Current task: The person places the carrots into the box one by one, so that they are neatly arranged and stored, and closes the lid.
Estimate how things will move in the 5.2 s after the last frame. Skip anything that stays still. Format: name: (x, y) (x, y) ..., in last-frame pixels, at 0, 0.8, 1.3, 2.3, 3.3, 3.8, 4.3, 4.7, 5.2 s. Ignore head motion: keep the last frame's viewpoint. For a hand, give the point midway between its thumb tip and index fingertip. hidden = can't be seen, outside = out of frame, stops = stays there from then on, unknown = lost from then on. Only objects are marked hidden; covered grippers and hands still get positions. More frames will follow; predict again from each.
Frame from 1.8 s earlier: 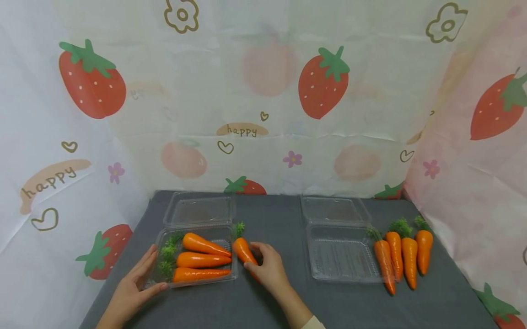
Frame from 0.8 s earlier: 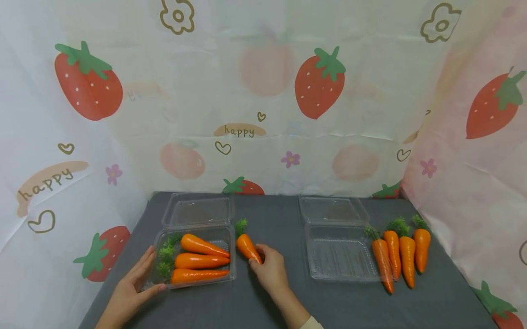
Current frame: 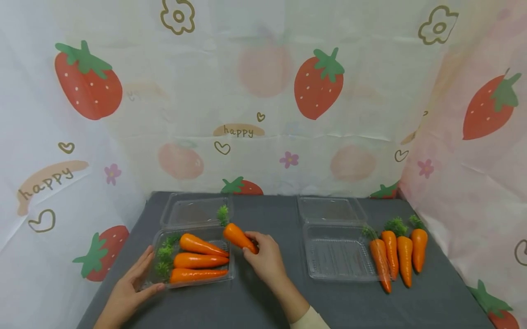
orange toy carrot: (239, 238) (210, 241) (199, 249) (190, 262) (191, 262) (194, 262) stops
left hand: (166, 258) (165, 258) (165, 259) (166, 259) (165, 259) (163, 259) (157, 253) (156, 241) (154, 227)
right hand: (242, 234) (217, 236) (207, 243) (199, 254) (203, 251) (212, 247) (225, 237) (228, 226) (234, 216)

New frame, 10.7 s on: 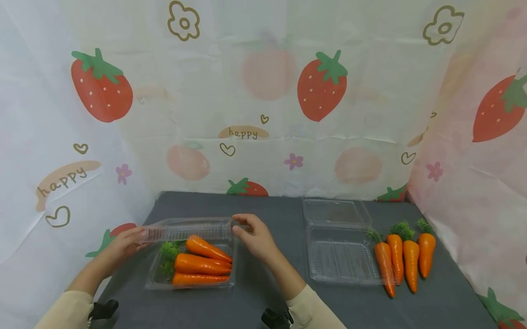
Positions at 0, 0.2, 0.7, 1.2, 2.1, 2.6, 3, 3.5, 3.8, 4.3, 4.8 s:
clear plastic clamshell box: (194, 255) (193, 256) (192, 256) (194, 251) (199, 235) stops
left hand: (158, 226) (155, 228) (152, 239) (160, 244) (167, 237) (168, 237) (165, 239) (164, 246) stops
right hand: (232, 219) (231, 223) (229, 234) (228, 238) (229, 231) (230, 232) (232, 234) (232, 240) (229, 245) stops

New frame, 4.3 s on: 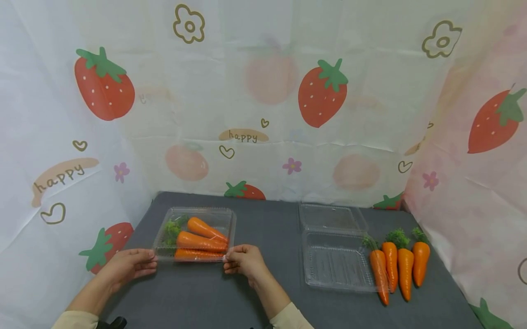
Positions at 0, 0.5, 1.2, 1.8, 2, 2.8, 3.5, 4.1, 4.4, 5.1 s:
left hand: (162, 249) (162, 249) (151, 244) (161, 221) (175, 218) (242, 228) (287, 246) (312, 259) (317, 263) (316, 262)
right hand: (225, 249) (225, 248) (236, 240) (254, 236) (264, 237) (314, 239) (345, 247) (369, 254) (383, 256) (395, 265)

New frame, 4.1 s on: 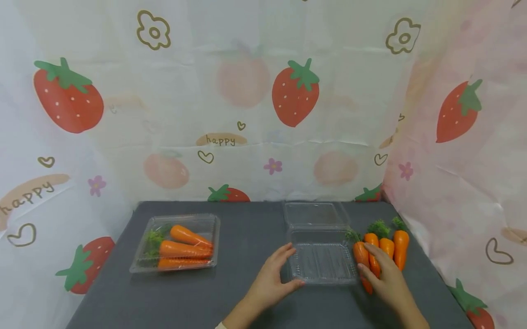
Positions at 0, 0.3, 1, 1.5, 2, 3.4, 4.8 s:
orange toy carrot: (388, 254) (388, 254) (388, 254) (387, 258) (386, 257) (391, 249) (354, 241)
right hand: (351, 247) (365, 248) (377, 256) (377, 258) (377, 257) (385, 252) (357, 241)

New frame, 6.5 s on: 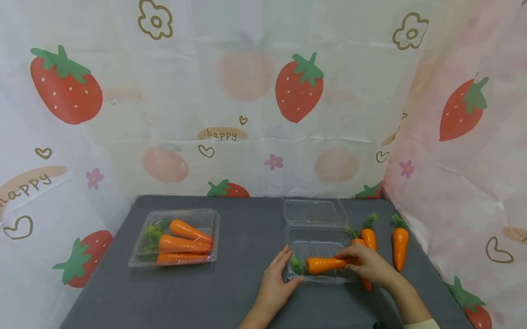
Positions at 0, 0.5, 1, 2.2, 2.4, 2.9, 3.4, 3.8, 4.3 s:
right hand: (331, 255) (328, 260) (327, 264) (330, 249) (339, 244) (355, 241) (355, 245) (355, 247) (351, 248)

